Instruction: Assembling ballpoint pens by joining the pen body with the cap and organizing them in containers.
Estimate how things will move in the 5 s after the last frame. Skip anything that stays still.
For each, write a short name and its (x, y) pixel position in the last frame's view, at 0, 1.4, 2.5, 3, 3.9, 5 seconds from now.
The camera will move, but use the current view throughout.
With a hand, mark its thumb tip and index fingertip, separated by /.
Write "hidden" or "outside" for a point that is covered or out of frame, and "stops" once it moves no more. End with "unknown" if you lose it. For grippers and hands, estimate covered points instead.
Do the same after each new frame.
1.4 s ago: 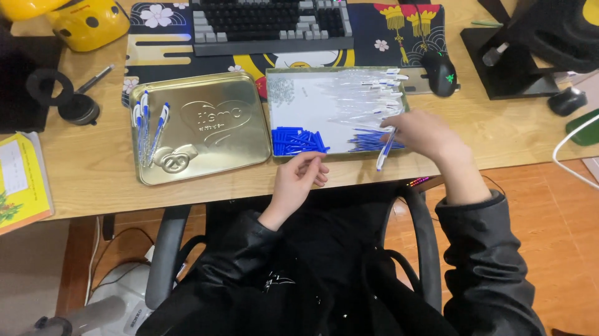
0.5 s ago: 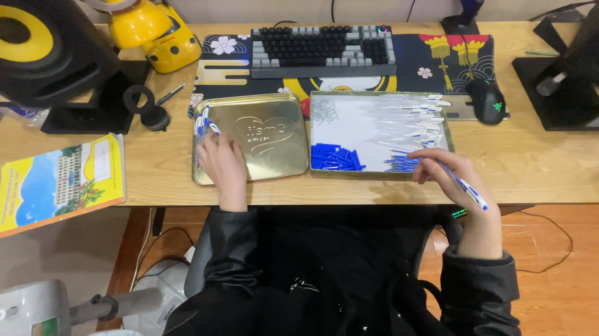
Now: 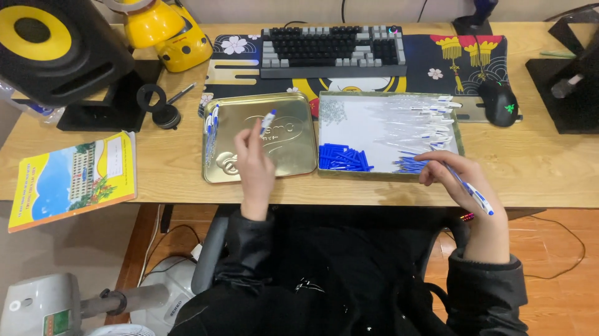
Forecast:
blue and white ballpoint pen: (468, 187) (426, 198) (422, 211) (419, 211) (392, 185) (399, 196)
blue and white ballpoint pen: (265, 125) (371, 193) (374, 176) (372, 177) (303, 172) (372, 159)
left hand: (259, 148)/(257, 120) (360, 188)/(359, 176) (362, 173)/(364, 168) (362, 175)/(364, 166) (314, 165)/(311, 159) (340, 172)/(340, 164)
right hand: (430, 163)/(416, 163) (395, 170)/(399, 156) (380, 186)/(380, 183) (375, 187)/(377, 186) (367, 164)/(367, 158) (366, 167)/(356, 179)

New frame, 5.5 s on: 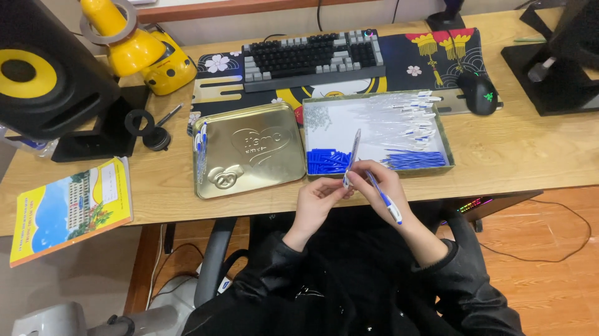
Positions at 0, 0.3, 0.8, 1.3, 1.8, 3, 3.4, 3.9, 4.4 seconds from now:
blue and white ballpoint pen: (383, 196) (386, 199) (481, 171) (424, 136) (426, 168) (386, 191) (384, 196) (426, 175) (434, 187)
blue and white ballpoint pen: (353, 157) (357, 161) (474, 121) (421, 108) hidden hidden hidden hidden hidden
thin blue ink refill: hidden hidden (370, 180) (368, 176) (368, 171) (344, 177) (348, 179) (408, 156) hidden
left hand: (349, 190)/(346, 179) (352, 191)/(351, 181) (353, 194)/(355, 188) (354, 191)/(354, 186) (351, 188)/(353, 182) (340, 185)/(343, 180) (347, 188)/(354, 184) (349, 190)/(355, 185) (314, 168)/(319, 162)
right hand: (347, 174)/(348, 170) (351, 172)/(355, 170) (447, 129)/(452, 128) (417, 119)/(419, 120) (389, 153)/(376, 151) (353, 174)/(345, 170) (349, 183)/(346, 177) (419, 159)/(422, 160) (414, 171)/(410, 164)

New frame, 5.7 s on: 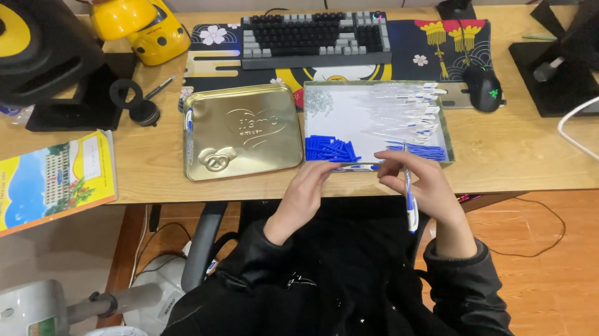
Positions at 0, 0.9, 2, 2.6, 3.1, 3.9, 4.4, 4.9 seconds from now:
blue and white ballpoint pen: (409, 189) (423, 205) (428, 205) (432, 199) (411, 200) (334, 164) (371, 175) (409, 152)
blue and white ballpoint pen: (348, 168) (354, 172) (380, 158) (378, 158) (360, 178) (279, 164) (350, 148) (382, 105)
blue pen push cap: hidden hidden hidden hidden (378, 174) (312, 148) hidden hidden
left hand: (325, 174)/(340, 165) (352, 177)/(364, 171) (380, 158)/(379, 142) (381, 160)/(379, 145) (365, 181)/(371, 169) (263, 145)/(261, 135) (320, 156)/(319, 153) (345, 173)/(347, 163)
right hand: (377, 183)/(374, 156) (385, 175)/(369, 164) (392, 168)/(394, 162) (391, 166)/(387, 161) (380, 170)/(378, 166) (310, 154)/(310, 148) (337, 155)/(339, 147) (373, 115)/(376, 113)

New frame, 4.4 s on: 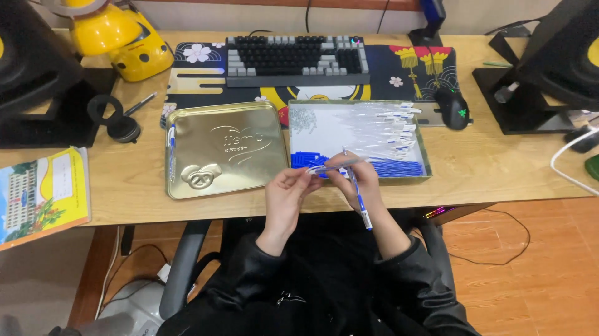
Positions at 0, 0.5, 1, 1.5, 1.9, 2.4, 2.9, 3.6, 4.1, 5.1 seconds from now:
blue and white ballpoint pen: (358, 191) (395, 170) (409, 164) (405, 142) (400, 156) (349, 133) (364, 132) (391, 171) (416, 185) (411, 187)
blue and white ballpoint pen: (337, 165) (369, 126) (399, 135) (399, 115) hidden hidden hidden hidden hidden hidden
blue and white ballpoint pen: (172, 151) (172, 151) (172, 151) (172, 151) (172, 151) (172, 151) (172, 151) (172, 151) (176, 143) (206, 134)
thin blue ink refill: hidden (342, 170) (338, 168) (339, 168) (337, 164) (330, 154) (315, 149) (366, 143) (388, 166) hidden
left hand: (308, 174)/(307, 171) (333, 190)/(335, 180) (331, 188)/(334, 180) (333, 188)/(338, 181) (329, 186)/(332, 178) (323, 181)/(324, 173) (316, 177)/(318, 168) (320, 185)/(327, 174) (214, 149)/(195, 134) (206, 166)/(201, 131)
right hand: (326, 173)/(328, 165) (361, 135)/(363, 133) (396, 149)/(394, 144) (401, 122)/(403, 118) (370, 136)/(362, 134) (331, 129)/(333, 134) (332, 116)/(320, 125) (359, 154)/(354, 146) (398, 171)/(393, 163) (387, 163)/(381, 158)

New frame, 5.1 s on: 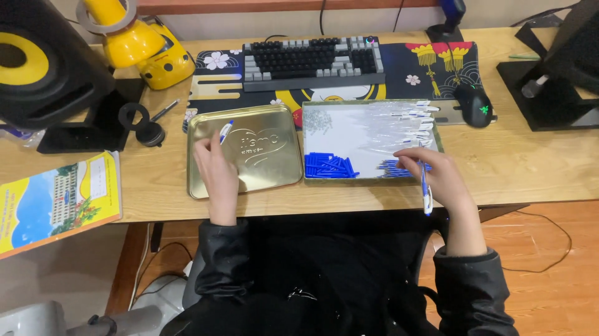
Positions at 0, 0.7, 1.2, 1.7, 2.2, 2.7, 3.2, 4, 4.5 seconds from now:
blue and white ballpoint pen: (424, 185) (424, 222) (413, 210) (410, 218) (415, 218) (416, 216) (414, 204) (390, 182) (376, 210)
blue and white ballpoint pen: (223, 135) (364, 181) (355, 166) (362, 177) (362, 181) (366, 178) (297, 167) (283, 163) (349, 193)
blue pen push cap: hidden hidden hidden hidden hidden (376, 180) (370, 167) (345, 165) hidden
left hand: (222, 165)/(217, 133) (367, 191)/(368, 175) (352, 167)/(359, 156) (366, 180)/(364, 166) (371, 186)/(363, 172) (368, 182)/(368, 171) (297, 165)/(304, 157) (284, 162)/(284, 154) (322, 169)/(324, 163)
right hand: (399, 160)/(393, 155) (385, 191)/(374, 178) (377, 182)/(377, 173) (373, 187)/(376, 181) (375, 187)/(377, 183) (389, 187)/(377, 178) (375, 172)/(381, 167) (364, 157)/(361, 154) (348, 202)/(348, 188)

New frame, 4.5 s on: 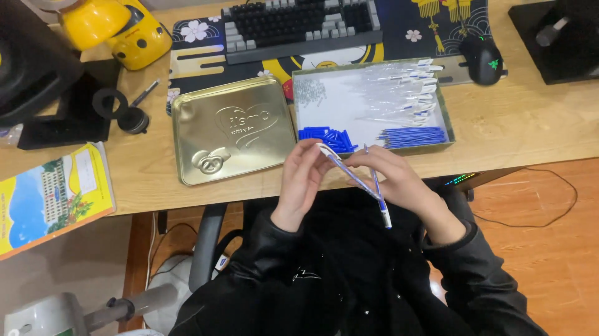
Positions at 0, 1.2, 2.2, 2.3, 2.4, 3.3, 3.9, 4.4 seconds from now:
blue and white ballpoint pen: (378, 189) (490, 146) (407, 150) (398, 145) (401, 145) (360, 150) (426, 143) (359, 139)
blue and white ballpoint pen: (348, 172) (476, 104) hidden hidden hidden hidden hidden hidden
thin blue ink refill: hidden (368, 160) (351, 125) (344, 136) (343, 134) (336, 128) (406, 130) hidden
left hand: (317, 148)/(320, 140) (357, 170)/(361, 166) (327, 153)/(329, 149) (326, 156)/(326, 150) (322, 156)/(322, 150) (310, 152)/(311, 146) (319, 141)/(320, 137) (355, 155)/(356, 145)
right hand: (347, 181)/(347, 166) (471, 97)/(470, 100) (371, 121)/(363, 115) (357, 118)/(353, 117) (364, 109)/(359, 109) (324, 134)/(319, 133) (409, 137)/(410, 124) (357, 140)/(353, 122)

